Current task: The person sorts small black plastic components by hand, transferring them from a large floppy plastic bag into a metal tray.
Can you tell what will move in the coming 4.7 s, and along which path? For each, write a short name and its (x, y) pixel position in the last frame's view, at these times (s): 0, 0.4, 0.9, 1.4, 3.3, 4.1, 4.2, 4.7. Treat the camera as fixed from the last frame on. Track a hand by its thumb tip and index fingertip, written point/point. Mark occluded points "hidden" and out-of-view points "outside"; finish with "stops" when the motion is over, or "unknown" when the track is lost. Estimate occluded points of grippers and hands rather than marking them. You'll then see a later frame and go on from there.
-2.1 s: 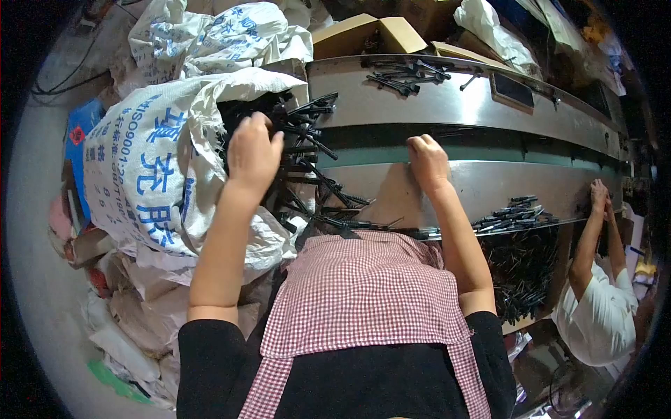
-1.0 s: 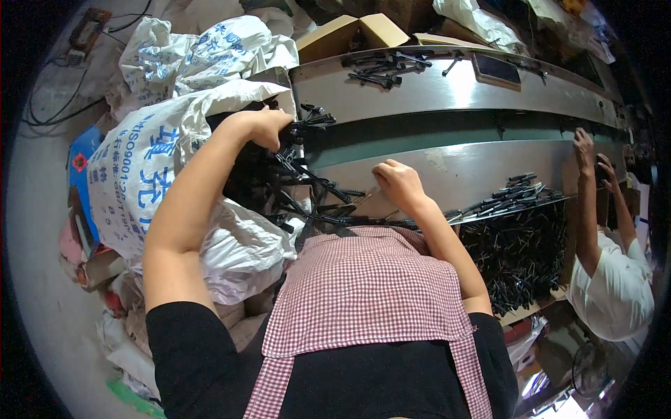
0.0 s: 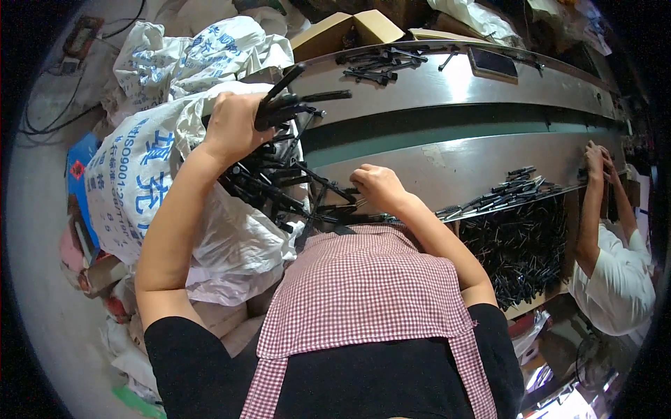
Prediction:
bunch of long black plastic tubes: (275, 109) (319, 56) (406, 96) (386, 78) (383, 90) (381, 128) (376, 123) (372, 101)
small black pin-tipped component: hidden (348, 194) (376, 188) (391, 129) hidden hidden hidden hidden
small black pin-tipped component: hidden hidden hidden hidden (465, 156) (451, 121) hidden hidden
left hand: (270, 129)/(272, 112) (318, 84)/(309, 67) (394, 110)/(396, 98) (384, 101)/(376, 85) (387, 113)/(378, 104) (365, 133)/(367, 133) (358, 130)/(360, 128) (362, 120)/(357, 106)
right hand: (358, 183)/(358, 180) (357, 192)/(356, 187) (394, 189)/(393, 182) (411, 141)/(406, 135) (470, 164)/(471, 160) (462, 120)/(461, 109) (472, 135)/(472, 127) (459, 133)/(462, 134)

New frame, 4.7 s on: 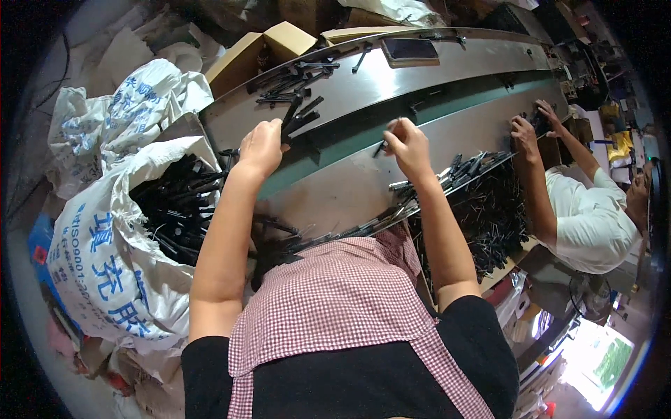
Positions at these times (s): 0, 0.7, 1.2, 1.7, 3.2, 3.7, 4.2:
bunch of long black plastic tubes: (289, 124) (310, 141) (305, 129) (291, 139) (292, 145) (298, 129) (284, 146)
small black pin-tipped component: hidden (413, 178) (384, 156) (353, 122) hidden hidden hidden
small black pin-tipped component: hidden hidden hidden hidden hidden (371, 142) (333, 136)
left hand: (284, 146)/(276, 133) (293, 146)/(295, 145) (311, 143)/(305, 138) (284, 155)/(276, 150) (281, 157)/(282, 154) (288, 143)/(285, 145) (276, 155)/(273, 154)
right hand: (385, 133)/(388, 132) (414, 176)/(412, 167) (383, 160)/(384, 150) (353, 128)/(350, 127) (356, 124)/(356, 123) (368, 153)/(375, 138) (343, 136)/(334, 130)

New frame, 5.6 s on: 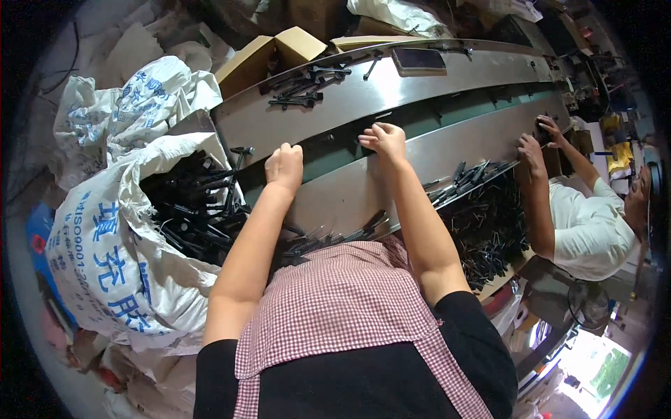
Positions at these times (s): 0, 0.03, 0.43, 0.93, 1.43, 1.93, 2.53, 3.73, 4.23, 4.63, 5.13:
bunch of long black plastic tubes: hidden hidden hidden hidden hidden hidden hidden (248, 175) (310, 163) (310, 135) (263, 144)
long black plastic tube: (242, 155) (242, 155) (242, 155) (242, 155) (239, 153) (316, 147) (308, 141) (395, 127) (445, 113) (445, 113) hidden
small black pin-tipped component: hidden hidden (361, 227) (380, 135) hidden hidden hidden hidden hidden hidden hidden
small black pin-tipped component: hidden hidden hidden hidden hidden (419, 183) (337, 161) hidden hidden hidden hidden
small black pin-tipped component: hidden hidden hidden hidden hidden hidden hidden hidden (456, 169) (414, 147) (318, 146)
left hand: (295, 156)/(295, 154) (292, 157)/(293, 155) (304, 162)/(303, 156) (278, 158)/(275, 156) (235, 164)/(233, 164) (301, 160)/(298, 155) (322, 148)/(323, 143) (242, 175)/(246, 166) (301, 158)/(302, 158) (310, 143)/(307, 139) (260, 161)/(250, 154)
right hand: (374, 125)/(372, 124) (376, 127)/(374, 125) (371, 224)/(367, 221) (371, 138)/(372, 136) (403, 152)/(399, 147) (426, 183)/(425, 178) (331, 167)/(334, 159) (388, 129)/(383, 122) (454, 164)/(463, 162) (409, 153)/(416, 148) (325, 150)/(325, 149)

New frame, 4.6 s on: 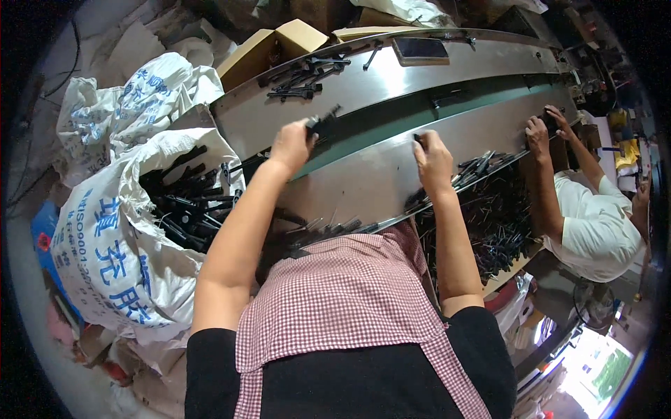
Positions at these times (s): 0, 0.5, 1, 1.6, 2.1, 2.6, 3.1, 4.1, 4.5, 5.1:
bunch of long black plastic tubes: (312, 128) (266, 137) (292, 128) (315, 136) (297, 120) (316, 151) (334, 149) (311, 157) (308, 143) (290, 130)
small black pin-tipped component: (418, 139) (321, 139) hidden hidden hidden hidden hidden hidden hidden hidden
small black pin-tipped component: hidden hidden hidden (416, 195) (361, 131) hidden hidden hidden hidden hidden
left hand: (312, 136)/(309, 132) (263, 154)/(253, 147) (285, 146)/(281, 137) (306, 149)/(303, 143) (293, 132)/(285, 128) (302, 157)/(304, 155) (316, 151)/(318, 147) (297, 163)/(299, 154) (294, 152)/(293, 147) (289, 136)/(280, 140)
right hand: (413, 146)/(421, 141) (329, 142)/(329, 142) (374, 122)/(364, 117) (426, 185)/(421, 177) (374, 137)/(371, 132) (422, 168)/(418, 162) (433, 189)/(428, 184) (391, 134)/(389, 133) (421, 198)/(419, 193) (383, 137)/(386, 127)

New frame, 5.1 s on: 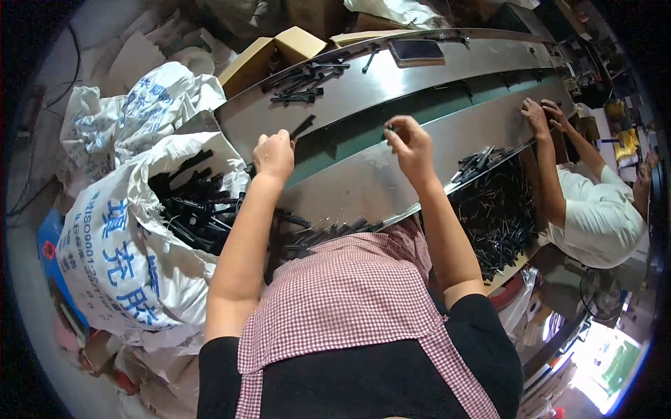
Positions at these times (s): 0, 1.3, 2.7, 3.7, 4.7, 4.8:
large white woven sack with blue print: (121, 241) (121, 241) (121, 241) (120, 272) (122, 267) (120, 267)
long black plastic tube: hidden hidden hidden (268, 207) (250, 190) (207, 191)
cluster of small black pin-tipped components: (477, 163) (405, 182) (389, 200) stops
left hand: (293, 140)/(284, 144) (290, 153)/(291, 153) (289, 160)/(288, 158) (238, 242)/(232, 227) (212, 248)/(210, 239) (211, 248)/(210, 241)
right hand: (384, 137)/(386, 128) (403, 187)/(420, 172) (360, 185)/(363, 177) (287, 214)/(283, 200) (269, 202)/(264, 191) (234, 203)/(218, 191)

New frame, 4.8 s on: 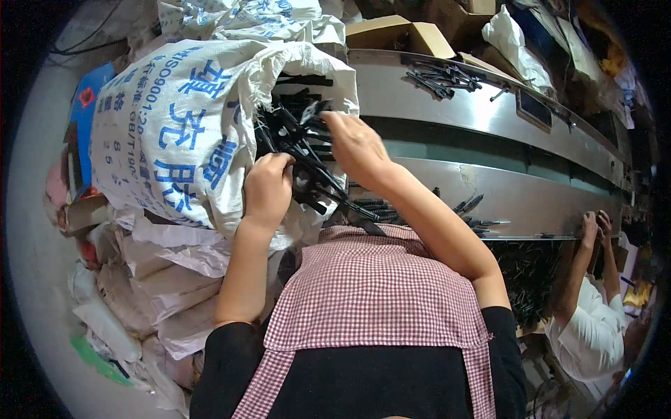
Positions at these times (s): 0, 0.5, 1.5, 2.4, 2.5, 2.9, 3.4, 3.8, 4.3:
large white woven sack with blue print: (189, 128) (190, 130) (196, 114) stops
bunch of long black plastic tubes: hidden (308, 142) (368, 132) (384, 165) (377, 168) (422, 141) (438, 151) (432, 139) (411, 97)
small black pin-tipped component: (436, 204) (436, 204) (436, 204) (436, 204) (436, 204) (436, 204) (436, 204) (436, 186) (438, 137)
left hand: (287, 169)/(290, 161) (288, 169)/(289, 164) (354, 144)/(355, 133) (361, 65)/(362, 61) (366, 76)/(367, 74) (428, 151)/(441, 122) (423, 142)/(427, 132) (414, 138)/(418, 132) (408, 121)/(402, 109)
right hand: (336, 140)/(329, 119) (328, 177)/(326, 127) (399, 154)/(397, 140) (417, 184)/(414, 167) (407, 181)/(404, 166) (431, 145)/(426, 139) (437, 198)/(452, 195) (436, 193)/(446, 189) (449, 146)/(446, 139)

